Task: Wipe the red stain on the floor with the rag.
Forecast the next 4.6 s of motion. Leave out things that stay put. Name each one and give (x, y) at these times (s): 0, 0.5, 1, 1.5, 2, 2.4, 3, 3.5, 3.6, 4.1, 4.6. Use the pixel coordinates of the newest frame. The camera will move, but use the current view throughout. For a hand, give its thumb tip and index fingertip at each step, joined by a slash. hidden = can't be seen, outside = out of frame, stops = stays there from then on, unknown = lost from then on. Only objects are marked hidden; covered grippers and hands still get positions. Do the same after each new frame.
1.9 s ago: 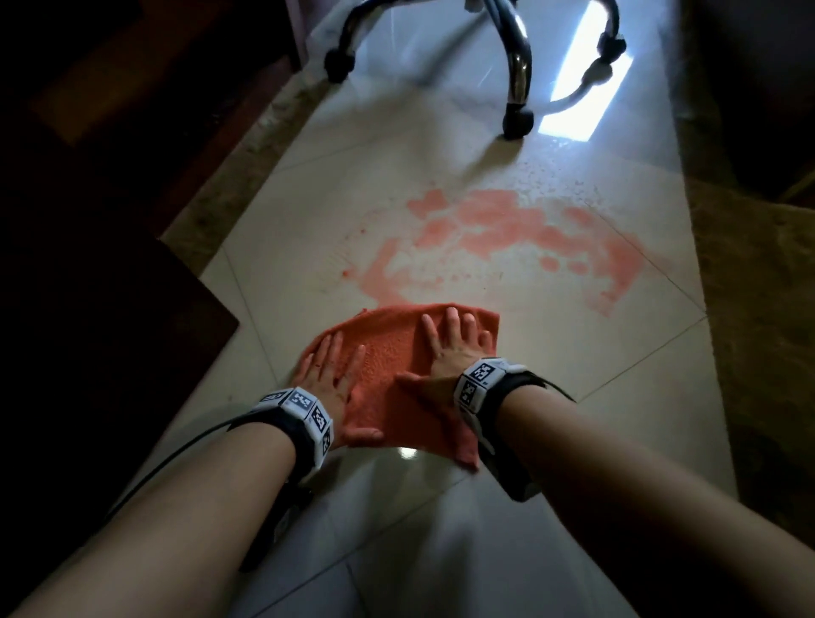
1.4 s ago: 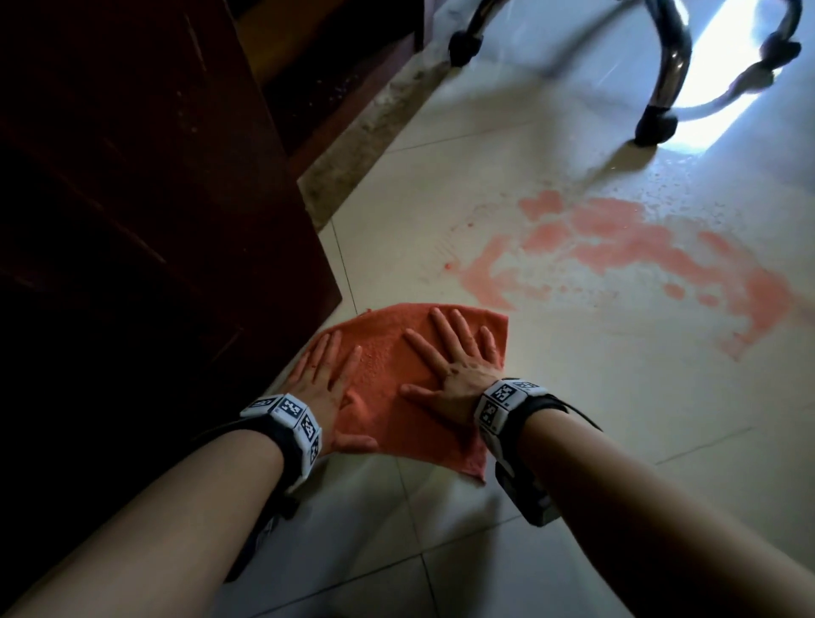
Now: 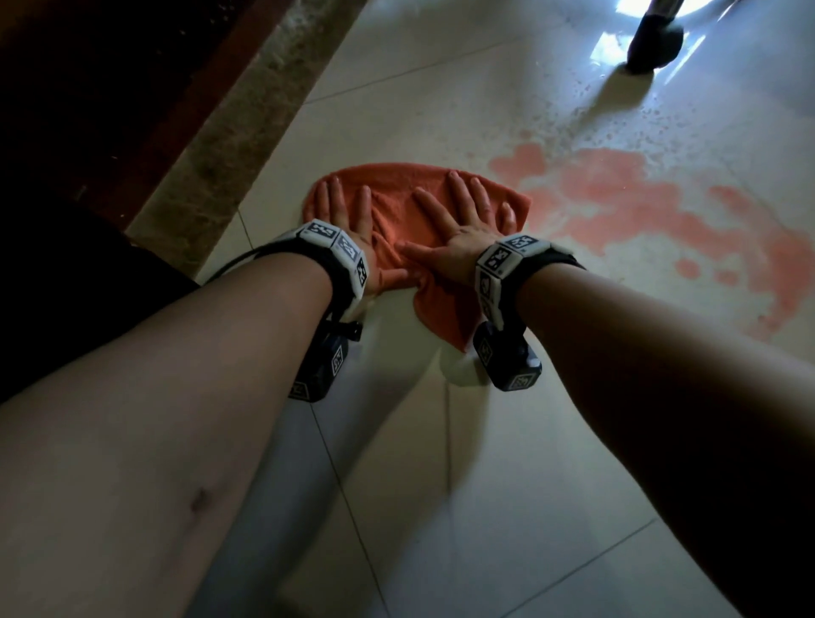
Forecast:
orange-red rag: (414, 236) (448, 291) (586, 378) (718, 400) (797, 394) (771, 381) (781, 276) (767, 206) (763, 194) (749, 157) (702, 156)
left hand: (414, 277)/(361, 184) (443, 344)/(389, 245) (573, 422)/(522, 327) (697, 421)/(682, 325) (776, 416)/(765, 321) (746, 394)/(742, 297) (779, 296)/(750, 211) (776, 224)/(739, 151) (772, 211)/(734, 139) (764, 171)/(721, 105) (698, 173)/(659, 101)
right hand: (400, 247)/(417, 191) (438, 315)/(452, 251) (574, 410)/(590, 339) (713, 413)/(743, 353) (792, 407)/outside (779, 357)/outside (783, 253)/outside (768, 179)/(796, 148) (764, 168)/(792, 138) (751, 129)/(780, 106) (692, 132)/(729, 110)

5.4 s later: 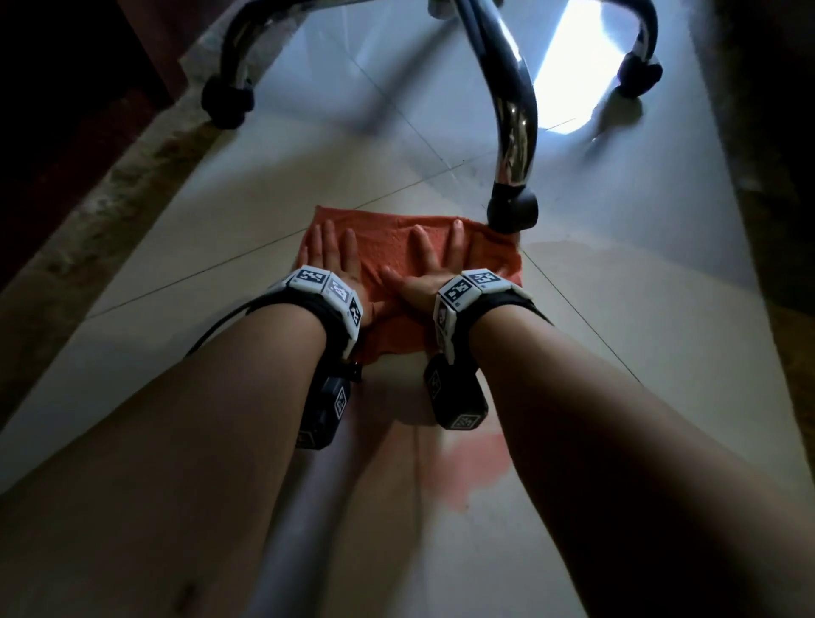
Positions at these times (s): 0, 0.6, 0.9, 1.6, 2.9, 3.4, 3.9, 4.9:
orange-red rag: (405, 278) (312, 312) (221, 361) (214, 381) (539, 341) (558, 306) (609, 289) (675, 331)
left hand: (400, 301)/(345, 228) (304, 339)/(239, 260) (193, 393)/(122, 313) (206, 432)/(124, 344) (531, 377)/(477, 278) (569, 335)/(500, 255) (611, 320)/(556, 236) (689, 355)/(632, 270)
right hand: (381, 273)/(420, 229) (272, 310)/(316, 256) (158, 375)/(205, 308) (175, 392)/(214, 317) (518, 339)/(549, 286) (538, 297)/(564, 248) (592, 277)/(620, 234) (668, 318)/(706, 287)

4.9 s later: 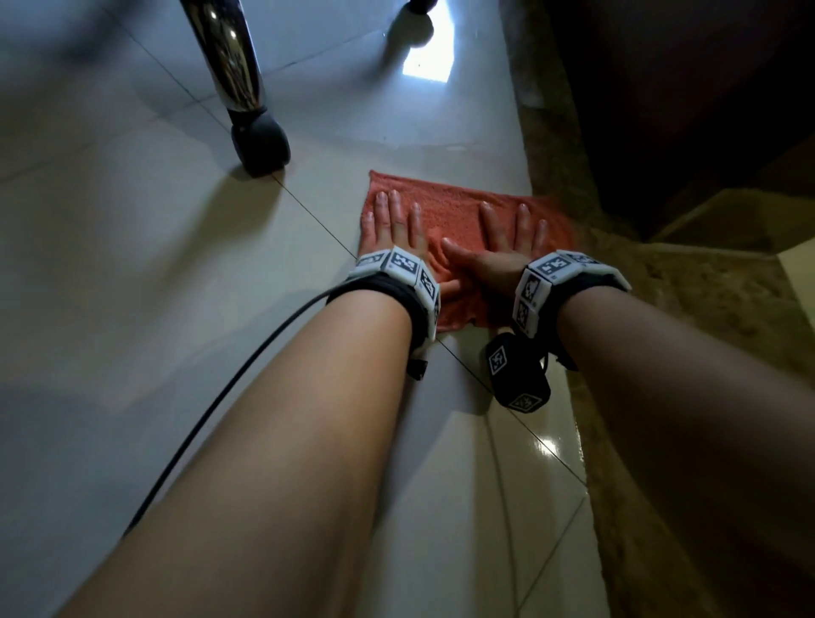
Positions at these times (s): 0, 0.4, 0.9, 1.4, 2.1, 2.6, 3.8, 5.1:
orange-red rag: (456, 255) (484, 354) (424, 470) (207, 523) (134, 552) (124, 468) outside outside
left hand: (467, 276)/(409, 198) (479, 387)/(430, 284) (403, 527)/(360, 391) (178, 611)/(86, 472) outside/(19, 493) (133, 544)/(37, 398) outside outside/(302, 553)
right hand: (439, 242)/(484, 207) (458, 345)/(509, 293) (391, 462)/(458, 385) (135, 554)/(218, 417) (78, 553)/(147, 429) (91, 461)/(194, 350) outside outside/(444, 530)

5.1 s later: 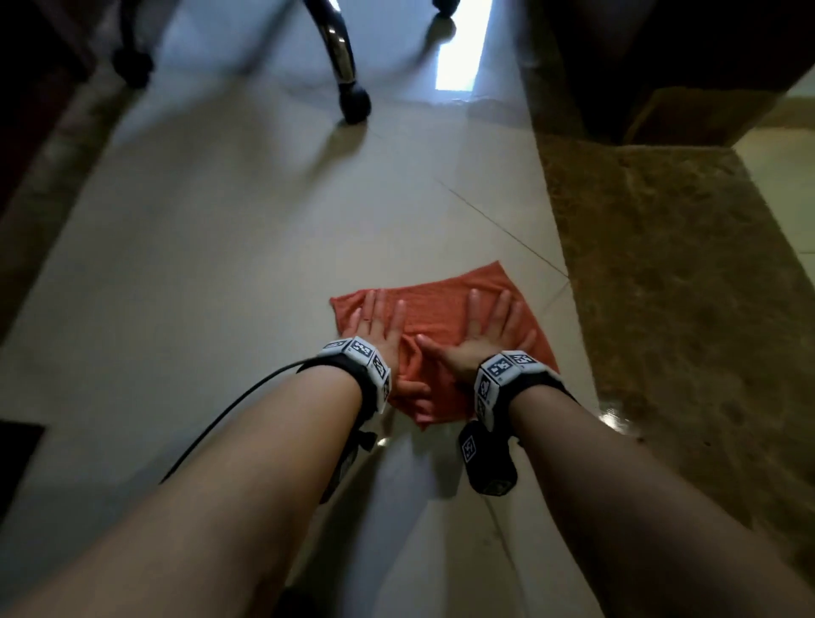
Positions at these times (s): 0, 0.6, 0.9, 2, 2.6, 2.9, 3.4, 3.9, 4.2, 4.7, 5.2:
orange-red rag: (439, 342) (219, 401) (173, 429) (116, 483) (288, 497) (368, 508) (498, 519) (556, 544) (560, 557) (376, 574) (232, 596)
left hand: (428, 387)/(398, 298) (183, 461)/(109, 396) (163, 496)/(107, 400) (108, 533)/(56, 455) (298, 543)/(297, 445) (391, 580)/(402, 466) (522, 574)/(526, 474) (571, 596)/(569, 495) (540, 617)/(528, 503) outside/(298, 549) outside/(129, 593)
right hand: (413, 337)/(476, 290) (161, 436)/(209, 347) (107, 506)/(131, 397) (73, 546)/(76, 454) (278, 539)/(308, 467) (382, 557)/(422, 475) (503, 550)/(548, 484) (563, 579)/(603, 508) (547, 567)/(600, 503) (333, 615)/(385, 510) outside/(229, 539)

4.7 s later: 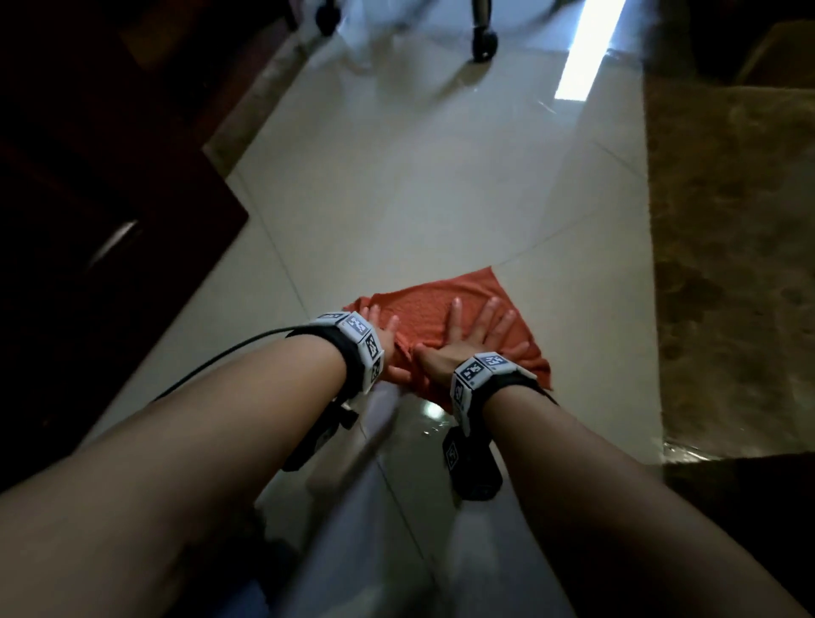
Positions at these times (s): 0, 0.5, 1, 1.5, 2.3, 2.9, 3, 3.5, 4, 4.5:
orange-red rag: (443, 334) (346, 324) (259, 316) (239, 330) (299, 375) (469, 460) (497, 476) (586, 508) (551, 516) (367, 492)
left hand: (408, 370)/(392, 311) (320, 371)/(285, 310) (237, 360)/(201, 301) (219, 371)/(207, 310) (295, 409)/(283, 329) (469, 501)/(479, 402) (497, 513)/(509, 416) (577, 549)/(589, 447) (519, 561)/(531, 459) (327, 539)/(329, 438)
right hand: (410, 342)/(457, 297) (311, 341)/(350, 292) (223, 334)/(260, 287) (197, 358)/(227, 306) (281, 389)/(320, 345) (458, 476)/(526, 450) (487, 491)/(555, 468) (564, 508)/(651, 487) (520, 512)/(605, 481) (325, 510)/(395, 461)

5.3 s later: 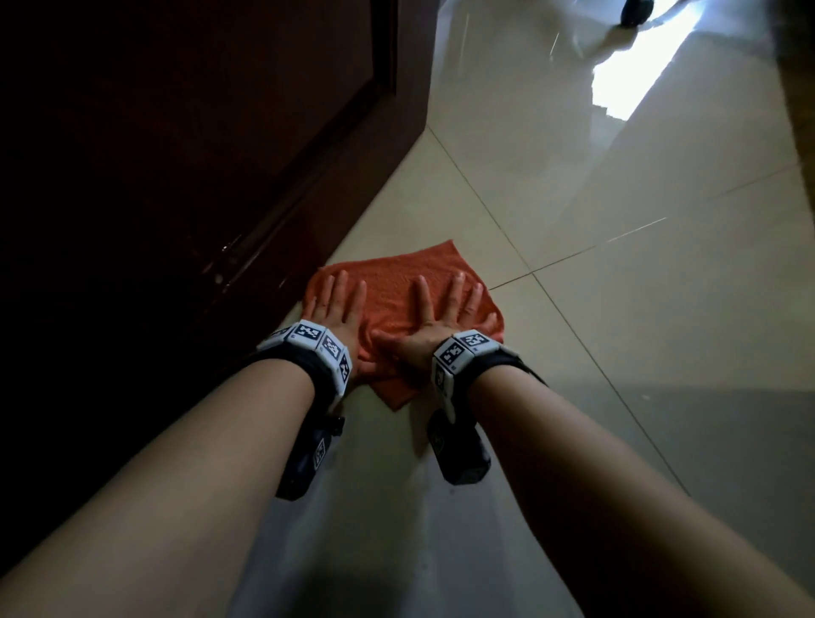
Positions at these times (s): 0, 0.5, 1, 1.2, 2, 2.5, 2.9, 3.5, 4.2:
orange-red rag: (401, 316) (380, 353) (456, 424) (546, 466) outside outside (523, 535) (346, 516) (275, 543)
left hand: (400, 367)/(356, 281) (369, 383)/(340, 305) (452, 457)/(427, 360) (532, 500)/(524, 398) outside outside/(751, 553) (453, 583)/(466, 461) (291, 584)/(293, 446) (252, 560)/(213, 458)
right hand: (370, 336)/(419, 278) (344, 384)/(398, 326) (438, 458)/(490, 394) (529, 507)/(585, 449) outside outside (474, 576)/(570, 496) (290, 571)/(380, 453) (217, 595)/(314, 485)

